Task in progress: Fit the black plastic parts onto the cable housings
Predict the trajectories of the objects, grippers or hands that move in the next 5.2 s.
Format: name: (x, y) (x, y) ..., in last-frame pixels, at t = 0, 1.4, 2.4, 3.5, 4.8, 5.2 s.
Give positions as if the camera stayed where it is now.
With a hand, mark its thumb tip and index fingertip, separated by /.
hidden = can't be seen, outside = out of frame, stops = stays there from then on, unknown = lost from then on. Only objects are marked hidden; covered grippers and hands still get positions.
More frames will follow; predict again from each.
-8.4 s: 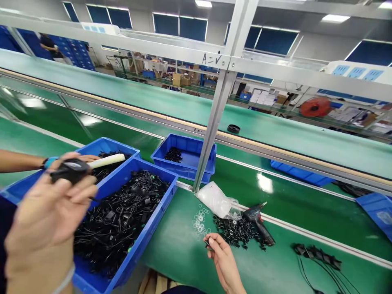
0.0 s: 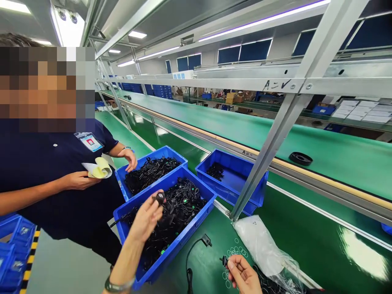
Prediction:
black pump housing with cable: (159, 198) (193, 254) (205, 253) (217, 242) hidden hidden
black pump housing with cable: hidden hidden hidden (125, 178) (184, 254) (200, 255)
small black plastic part: (224, 261) (200, 254) hidden hidden hidden hidden
left hand: (157, 203)/(160, 193) (199, 265)/(203, 248) (173, 230)/(174, 219) (122, 181)/(126, 170) (198, 264)/(190, 246) (201, 254)/(205, 257)
right hand: (228, 258)/(227, 261) (204, 254)/(202, 255) (205, 252)/(204, 246) (218, 241)/(213, 232) (218, 257)/(219, 245) (262, 280)/(259, 274)

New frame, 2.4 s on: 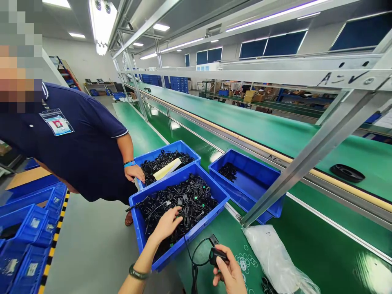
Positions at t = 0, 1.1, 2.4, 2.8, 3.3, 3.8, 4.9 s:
black pump housing with cable: (217, 256) (234, 251) hidden hidden hidden hidden hidden
black pump housing with cable: hidden (149, 170) (198, 254) (216, 260) (226, 281) (227, 287) (223, 292)
left hand: (185, 226)/(186, 215) (147, 173)/(150, 162) (212, 268)/(203, 247) (219, 260)/(220, 262) outside/(233, 280) outside/(236, 281) outside/(233, 287)
right hand: (218, 257)/(215, 249) (236, 250)/(230, 239) (226, 261)/(228, 248) outside/(269, 289) (269, 289)/(263, 280) (240, 289)/(235, 281) (235, 287)/outside

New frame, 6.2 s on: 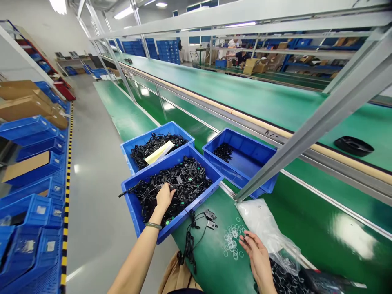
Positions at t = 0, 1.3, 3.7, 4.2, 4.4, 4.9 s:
large blue bin full of cables: (171, 189) (171, 189) (149, 158) (173, 150) stops
left hand: (177, 187)/(172, 187) (212, 263)/(216, 243) unknown
right hand: (248, 235)/(245, 234) (221, 258)/(219, 256) (179, 166)/(191, 163) (201, 231)/(215, 227) (196, 246)/(214, 243) (203, 223)/(206, 212)

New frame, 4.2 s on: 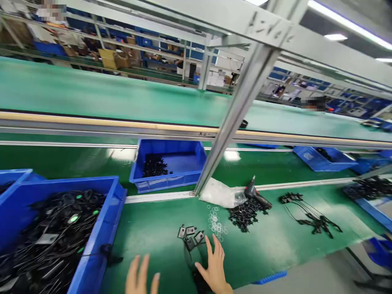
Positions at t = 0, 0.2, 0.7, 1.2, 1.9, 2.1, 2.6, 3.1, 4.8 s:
large blue bin full of cables: (49, 241) (49, 241) (49, 241) (49, 241) (49, 241) (49, 241) (39, 277) outside outside
pile of white O-rings: (216, 222) (216, 222) (216, 222) (214, 219) (214, 212) stops
right hand: (200, 260)/(205, 239) (204, 276)/(211, 249) (198, 251)/(191, 238) (216, 238)/(216, 221) (224, 255)/(213, 240) (228, 252)/(214, 235) (213, 242)/(205, 231) (143, 245)/(140, 230) (230, 214)/(229, 215)

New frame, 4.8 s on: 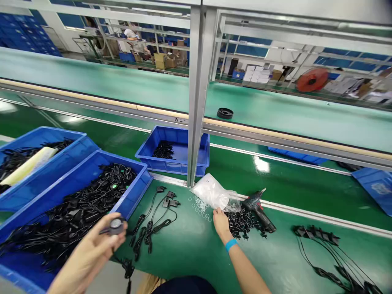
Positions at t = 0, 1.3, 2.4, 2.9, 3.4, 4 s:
black pump housing with cable: (115, 226) (170, 253) (158, 207) stops
black pump housing with cable: hidden hidden hidden hidden outside (145, 241)
small black plastic part: hidden hidden hidden hidden (173, 223) (150, 237)
left hand: (117, 233)/(117, 217) (169, 262)/(171, 243) (115, 197)/(117, 192) (114, 195)/(110, 195) outside (157, 248)/(157, 224)
right hand: (214, 214)/(213, 215) (174, 247)/(182, 257) unknown

